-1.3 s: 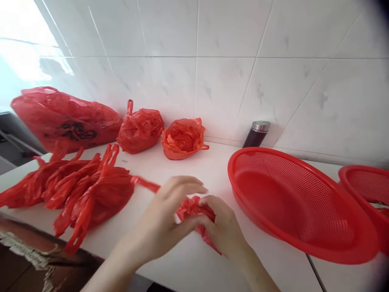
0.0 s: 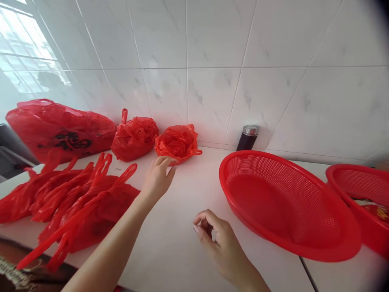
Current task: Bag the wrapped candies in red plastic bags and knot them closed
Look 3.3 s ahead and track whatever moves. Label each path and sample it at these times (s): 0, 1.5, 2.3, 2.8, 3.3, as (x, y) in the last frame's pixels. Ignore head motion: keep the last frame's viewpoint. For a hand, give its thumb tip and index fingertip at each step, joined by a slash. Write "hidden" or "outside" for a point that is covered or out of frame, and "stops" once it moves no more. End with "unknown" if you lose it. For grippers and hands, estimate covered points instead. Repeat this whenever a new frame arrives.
red plastic candy bag: hidden (166, 175) (201, 208) (228, 234) (209, 254)
left hand: (177, 166)/(179, 163) (195, 150)/(195, 145) (173, 200)/(180, 194) (186, 219)/(186, 205) (162, 224)/(162, 212)
right hand: (198, 225)/(196, 230) (174, 207)/(172, 187) (236, 204)/(231, 183) (198, 257)/(185, 255) (243, 273)/(246, 265)

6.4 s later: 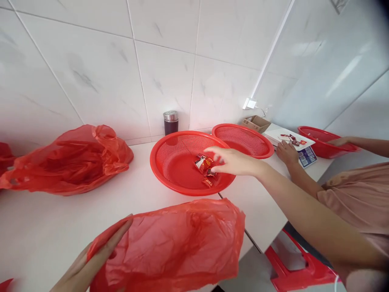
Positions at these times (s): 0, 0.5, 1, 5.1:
red plastic candy bag: hidden hidden (174, 253) (153, 247)
handful of wrapped candies: (205, 168) (201, 165) (195, 149) (153, 248)
right hand: (215, 173)/(206, 154) (207, 173)/(196, 163) (196, 160)/(188, 148) (220, 193)/(209, 190)

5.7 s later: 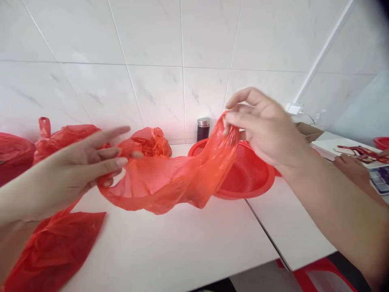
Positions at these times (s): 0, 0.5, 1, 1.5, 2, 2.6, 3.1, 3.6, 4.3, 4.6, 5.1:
red plastic candy bag: (176, 178) (153, 200) (140, 206) (142, 198) (155, 200) (158, 213) (154, 210) (166, 218) (173, 211) (172, 208) (172, 207)
left hand: (125, 155)/(123, 135) (109, 146)/(119, 157) (158, 152)/(151, 170) (145, 144)/(157, 157) (157, 172)/(159, 176) (142, 181)/(152, 173) (143, 172)/(149, 177) (163, 182)/(165, 186) (170, 186)/(167, 182) (170, 185)/(167, 182) (173, 177)/(173, 182)
right hand: (220, 128)/(217, 122) (197, 127)/(199, 123) (137, 151)/(125, 146) (155, 179)/(150, 182) (171, 154)/(161, 149) (165, 185)/(166, 195) (179, 199)/(180, 197) (188, 215)/(175, 210) (194, 213)/(187, 211) (176, 217)/(169, 201) (178, 221)/(176, 204)

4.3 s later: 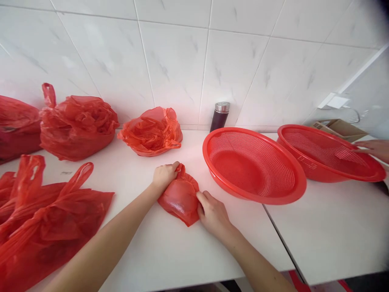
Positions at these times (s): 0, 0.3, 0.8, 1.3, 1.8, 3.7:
red plastic candy bag: (181, 199) (180, 196) (180, 195) (174, 199) (176, 196) (199, 203)
left hand: (179, 172)/(176, 168) (179, 172)/(176, 168) (183, 164)/(182, 169) (181, 169)/(178, 177) (178, 165)/(173, 166) (203, 207)/(201, 182)
right hand: (203, 205)/(196, 201) (186, 208)/(180, 191) (186, 211)/(185, 194) (187, 211)/(182, 194) (198, 205)/(198, 195) (237, 186)/(240, 186)

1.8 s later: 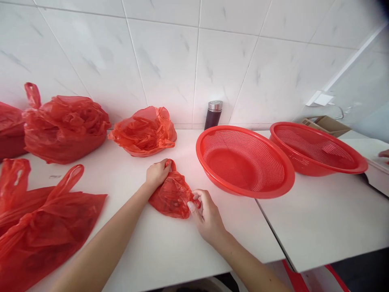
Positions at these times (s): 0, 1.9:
red plastic candy bag: (171, 195) (192, 200)
left hand: (173, 165)/(168, 166) (198, 204)/(195, 180)
right hand: (192, 203)/(192, 193) (225, 181)/(228, 181)

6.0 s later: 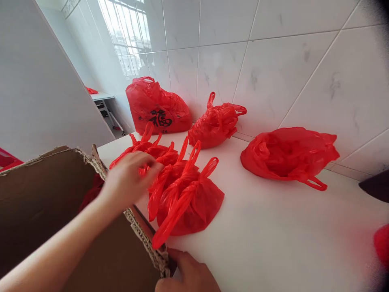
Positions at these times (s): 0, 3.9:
red plastic candy bag: (193, 204) (100, 205)
large cardboard box: (73, 227) (42, 263)
left hand: (154, 165)/(152, 169) (110, 186)/(106, 185)
right hand: outside/(163, 257) outside/(153, 291)

